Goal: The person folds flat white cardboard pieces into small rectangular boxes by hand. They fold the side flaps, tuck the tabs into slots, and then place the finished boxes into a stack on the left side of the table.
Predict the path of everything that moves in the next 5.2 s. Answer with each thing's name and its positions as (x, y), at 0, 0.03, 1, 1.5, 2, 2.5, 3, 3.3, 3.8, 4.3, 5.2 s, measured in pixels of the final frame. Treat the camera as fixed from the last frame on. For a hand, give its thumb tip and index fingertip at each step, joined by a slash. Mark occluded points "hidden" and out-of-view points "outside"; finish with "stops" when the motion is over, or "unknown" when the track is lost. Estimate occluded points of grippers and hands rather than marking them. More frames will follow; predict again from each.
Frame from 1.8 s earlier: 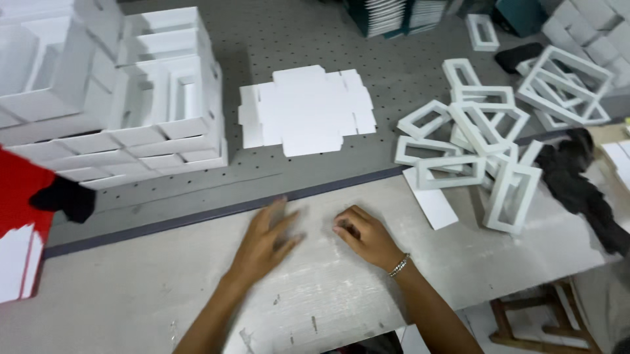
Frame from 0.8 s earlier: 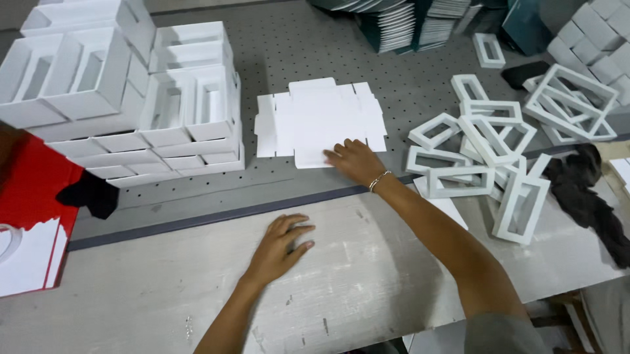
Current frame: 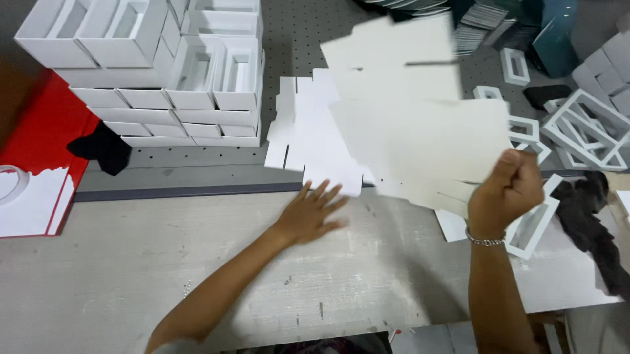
white die-cut cardboard box blank: (404, 79) (407, 73) (358, 171) (337, 217) (333, 223) (333, 216) stops
white die-cut cardboard box blank: (423, 152) (425, 152) (337, 134) stops
left hand: (346, 225)/(350, 197) (349, 218)/(352, 191) (331, 200)/(348, 167) (303, 256)/(319, 239) (299, 251)/(312, 241) (313, 233)/(309, 200) (353, 288)/(336, 215) (350, 283)/(338, 215) (320, 290)/(322, 229) (312, 234)/(313, 214) (318, 255)/(328, 236)
right hand: (509, 155)/(494, 172) (516, 155)/(500, 178) (384, 216)/(387, 208) (361, 303)/(353, 246) (381, 257)/(359, 242) (351, 232)/(369, 192) (343, 233)/(336, 209) (336, 237)/(336, 208) (324, 235)/(325, 207) (361, 235)/(375, 204) (354, 257)/(349, 236)

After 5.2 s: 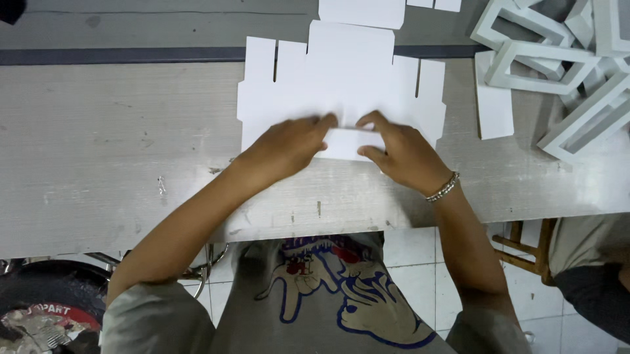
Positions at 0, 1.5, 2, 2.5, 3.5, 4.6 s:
white die-cut cardboard box blank: (344, 96) (342, 95) (342, 91) (347, 89) (376, 137) (370, 71)
left hand: (318, 150)/(333, 126) (329, 155)/(333, 131) (327, 123)/(334, 111) (337, 115)/(354, 86) (326, 164)/(332, 165) (304, 122)/(354, 89)
right hand: (364, 155)/(360, 126) (352, 161)/(358, 128) (362, 119)/(359, 113) (359, 107)/(351, 73) (506, 53)/(459, 50) (372, 131)/(355, 149)

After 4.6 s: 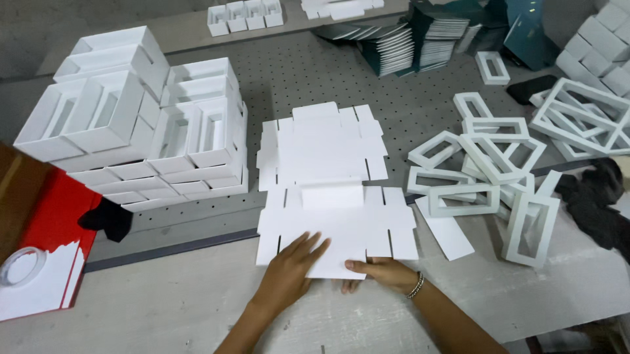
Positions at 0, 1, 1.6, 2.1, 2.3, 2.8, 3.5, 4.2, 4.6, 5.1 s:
white die-cut cardboard box blank: (337, 228) (334, 247) (330, 253) (332, 253) (332, 254) (331, 249) (328, 246) (328, 245) (324, 246) (331, 258)
left hand: (299, 272)/(328, 242) (297, 281)/(321, 254) (289, 279)/(314, 266) (297, 280)/(314, 269) (309, 262)/(298, 261) (317, 255)/(308, 232) (348, 319)/(337, 244) (324, 299)/(321, 251) (305, 272)/(308, 264) (303, 316)/(317, 295)
right hand: (347, 269)/(341, 287) (372, 288)/(343, 257) (371, 276)/(340, 270) (368, 288)/(341, 259) (352, 264)/(364, 253) (348, 259)/(350, 219) (337, 260)/(331, 229) (326, 264)/(325, 230) (355, 265)/(355, 259) (370, 318)/(350, 295)

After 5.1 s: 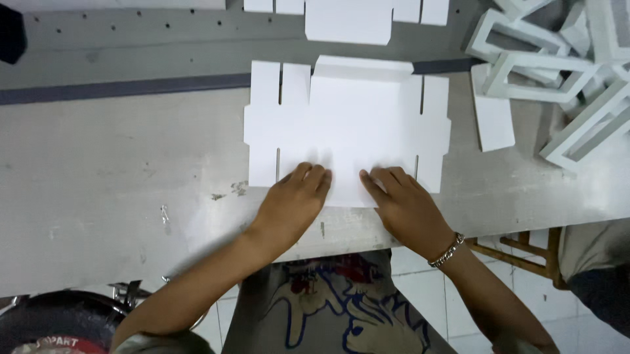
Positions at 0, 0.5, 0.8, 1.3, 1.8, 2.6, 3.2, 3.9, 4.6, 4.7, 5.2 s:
white die-cut cardboard box blank: (348, 132) (350, 119) (351, 124) (358, 128) (358, 139) (342, 134) (342, 128) (344, 124) (341, 192) (337, 181) (355, 108)
left hand: (306, 196)/(326, 176) (327, 161)/(343, 140) (344, 233)/(350, 156) (346, 239)/(365, 155) (355, 242)/(355, 156) (320, 162)/(327, 158) (330, 149)/(345, 105) (350, 189)/(340, 99) (323, 210)/(338, 210) (328, 216)/(341, 222) (345, 211)/(360, 130)
right hand: (379, 203)/(362, 178) (367, 166)/(362, 128) (364, 171)/(365, 130) (321, 201)/(359, 134) (335, 217)/(353, 154) (372, 163)/(351, 158) (355, 147)/(346, 98) (322, 190)/(339, 101) (466, 123)/(428, 81) (415, 145)/(406, 102) (406, 94)/(414, 72)

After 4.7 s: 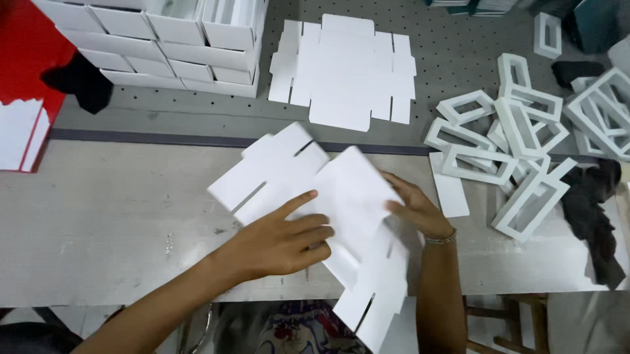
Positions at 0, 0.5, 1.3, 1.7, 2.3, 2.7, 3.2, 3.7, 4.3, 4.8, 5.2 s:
white die-cut cardboard box blank: (323, 218) (341, 170) (335, 167) (334, 157) (333, 147) (335, 147) (333, 149) (332, 138) (332, 143) (329, 140) (327, 136)
left hand: (314, 243)/(323, 246) (328, 247)/(344, 185) (303, 221)/(314, 194) (306, 204)/(312, 190) (303, 172)/(295, 131) (323, 205)/(331, 165) (334, 213)/(332, 168) (297, 177)/(303, 168) (311, 191)/(310, 187) (317, 193)/(321, 184) (316, 195)/(324, 182)
right hand: (384, 197)/(378, 169) (379, 165)/(385, 152) (377, 173)/(405, 146) (361, 214)/(347, 196) (354, 169)/(362, 143) (318, 203)/(334, 160) (310, 229)/(328, 163) (352, 185)/(350, 173) (345, 197)/(343, 196) (344, 192)/(344, 194) (341, 191)/(339, 179)

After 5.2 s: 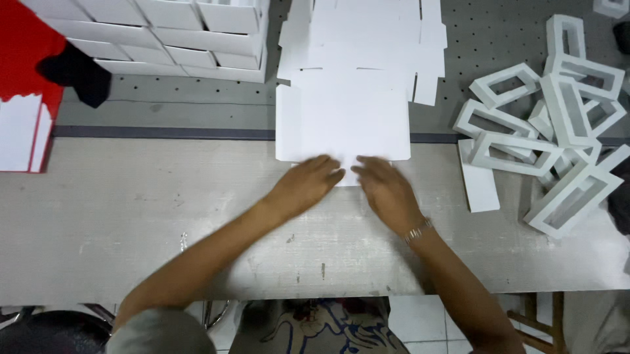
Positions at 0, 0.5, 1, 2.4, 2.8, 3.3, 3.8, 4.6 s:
white die-cut cardboard box blank: (343, 124) (343, 126) (349, 123) (365, 166) (373, 184) (371, 177) (365, 175) (366, 175)
left hand: (330, 190)/(339, 175) (337, 195)/(340, 167) (332, 162)/(339, 152) (304, 182)/(308, 186) (305, 187)/(313, 188) (296, 179)/(313, 172) (300, 199)/(305, 186) (307, 177)/(295, 150)
right hand: (357, 185)/(355, 171) (347, 205)/(346, 173) (355, 165)/(350, 155) (350, 250)/(329, 246) (331, 237)/(312, 215) (314, 238)/(308, 196) (319, 216)/(313, 188) (312, 176)/(317, 134)

